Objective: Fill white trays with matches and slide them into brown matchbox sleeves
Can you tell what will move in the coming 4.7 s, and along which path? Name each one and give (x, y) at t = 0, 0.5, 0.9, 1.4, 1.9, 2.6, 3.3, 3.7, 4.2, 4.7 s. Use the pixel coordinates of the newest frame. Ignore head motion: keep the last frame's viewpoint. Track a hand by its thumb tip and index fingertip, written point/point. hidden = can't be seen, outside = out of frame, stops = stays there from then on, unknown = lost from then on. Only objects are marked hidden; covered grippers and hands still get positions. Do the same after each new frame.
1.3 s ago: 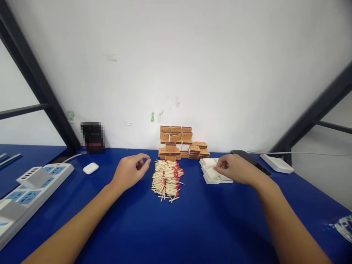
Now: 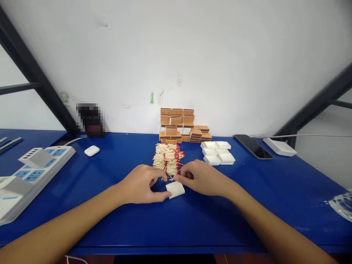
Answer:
white matchbox tray: (175, 189) (174, 186) (171, 184) (173, 178) stops
bunch of red-tipped matches: hidden hidden hidden hidden (175, 161) (175, 162) (177, 161) (178, 157) (173, 173) (172, 176)
left hand: (168, 194)/(166, 184) (166, 195)/(166, 184) (165, 192)/(165, 182) (168, 185)/(168, 177) (167, 183)/(167, 174) (166, 183)/(167, 174) (167, 182)/(168, 173) (167, 183)/(169, 173) (167, 183)/(167, 175) (167, 183)/(166, 175)
right hand: (176, 177)/(192, 184) (176, 171)/(177, 168) (172, 174)/(174, 168) (176, 168)/(175, 163) (177, 164)/(179, 163) (177, 162)/(180, 162) (178, 160)/(183, 161) (179, 157)/(183, 158) (172, 174)/(176, 175) (172, 175)/(173, 177)

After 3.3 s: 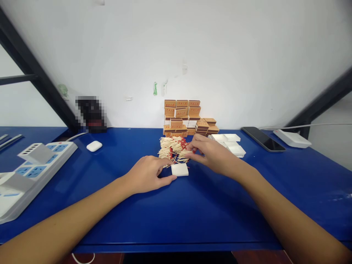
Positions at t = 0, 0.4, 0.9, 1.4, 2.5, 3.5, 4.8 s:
white matchbox tray: (180, 170) (180, 170) (180, 170) (179, 171) (181, 175) (183, 184) (182, 178)
bunch of red-tipped matches: (184, 154) (185, 150) (181, 167) (179, 170) (180, 175) (183, 184) (182, 177)
left hand: (175, 177)/(175, 167) (175, 177)/(176, 167) (174, 177)/(174, 169) (174, 178)/(173, 170) (175, 181)/(175, 172) (177, 192)/(176, 182) (176, 184)/(176, 175)
right hand: (186, 153)/(190, 155) (187, 150)/(190, 151) (180, 168)/(184, 169) (180, 169)/(181, 171) (184, 173)/(186, 177) (188, 160)/(191, 164) (185, 160)/(188, 161)

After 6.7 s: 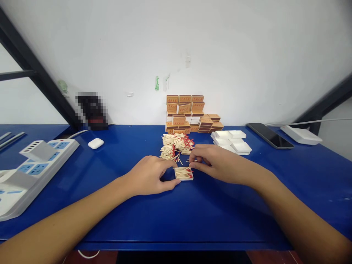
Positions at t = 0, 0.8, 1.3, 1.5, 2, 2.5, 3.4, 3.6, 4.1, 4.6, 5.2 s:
right hand: (192, 163)/(195, 168) (189, 167)/(197, 174) (190, 166)/(195, 171) (191, 167)/(197, 171) (190, 167)/(195, 174) (191, 173)/(197, 176) (188, 170)/(192, 175) (189, 166)/(194, 172) (192, 160)/(195, 162) (187, 166)/(190, 171) (186, 167)/(186, 173)

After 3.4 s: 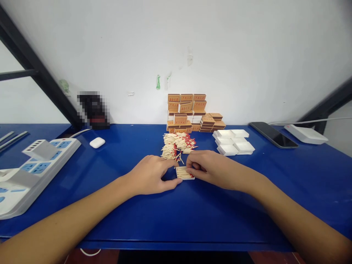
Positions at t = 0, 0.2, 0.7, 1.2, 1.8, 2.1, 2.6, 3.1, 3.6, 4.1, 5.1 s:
few red-tipped matches: hidden hidden hidden hidden hidden hidden hidden (186, 163) (186, 162) (186, 162) (184, 171)
right hand: (189, 170)/(194, 174) (191, 166)/(196, 172) (194, 160)/(197, 162) (188, 165)/(192, 171) (188, 167)/(188, 172) (190, 158)/(181, 159) (191, 157)/(180, 156) (192, 159)/(189, 161) (192, 161)/(195, 164) (195, 161)/(199, 165) (192, 172)/(195, 174)

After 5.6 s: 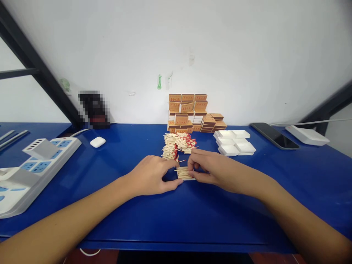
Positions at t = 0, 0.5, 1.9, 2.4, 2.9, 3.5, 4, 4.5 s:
white matchbox tray: (186, 174) (185, 175) (186, 174) (186, 174) (186, 174) (186, 175) (185, 174) (190, 184)
left hand: (180, 181)/(178, 172) (180, 181)/(174, 174) (180, 181)/(178, 171) (180, 181)/(177, 172) (180, 181)/(178, 170) (181, 182)/(178, 172) (180, 181)/(177, 172) (183, 192)/(181, 181)
right hand: (189, 173)/(195, 176) (184, 170)/(187, 173) (188, 170)/(189, 173) (187, 170)/(193, 174) (192, 171)/(195, 174) (198, 155)/(201, 159) (189, 170)/(192, 175) (185, 162)/(188, 166)

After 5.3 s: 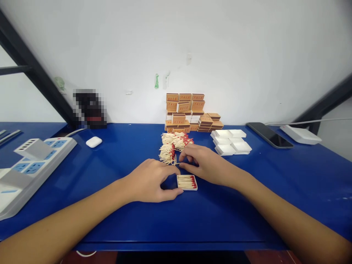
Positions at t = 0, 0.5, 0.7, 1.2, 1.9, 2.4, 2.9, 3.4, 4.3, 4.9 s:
white matchbox tray: (187, 183) (183, 175) (185, 178) (189, 191) (183, 173) (182, 173) (182, 173) (183, 173) (184, 175) (187, 167)
brown matchbox sleeve: (206, 119) (206, 119) (206, 119) (206, 119) (206, 119) (206, 119) (206, 119) (207, 118) (175, 149) (173, 144)
red-tipped match: (178, 164) (182, 171) hidden hidden hidden hidden hidden hidden hidden hidden
left hand: (180, 190)/(178, 179) (178, 183)/(176, 174) (179, 187)/(177, 176) (182, 199)/(180, 189) (178, 181)/(174, 174) (177, 180)/(172, 176) (178, 180)/(176, 171) (177, 180)/(176, 171) (169, 158)/(167, 147) (170, 153)/(173, 142)
right hand: (183, 163)/(184, 165) (190, 167)/(195, 172) (191, 160)/(195, 164) (179, 160)/(175, 164) (187, 163)/(190, 170) (181, 168)/(183, 172) (187, 168)/(191, 173) (206, 118)/(217, 122) (174, 157)/(186, 152) (195, 175)/(195, 166)

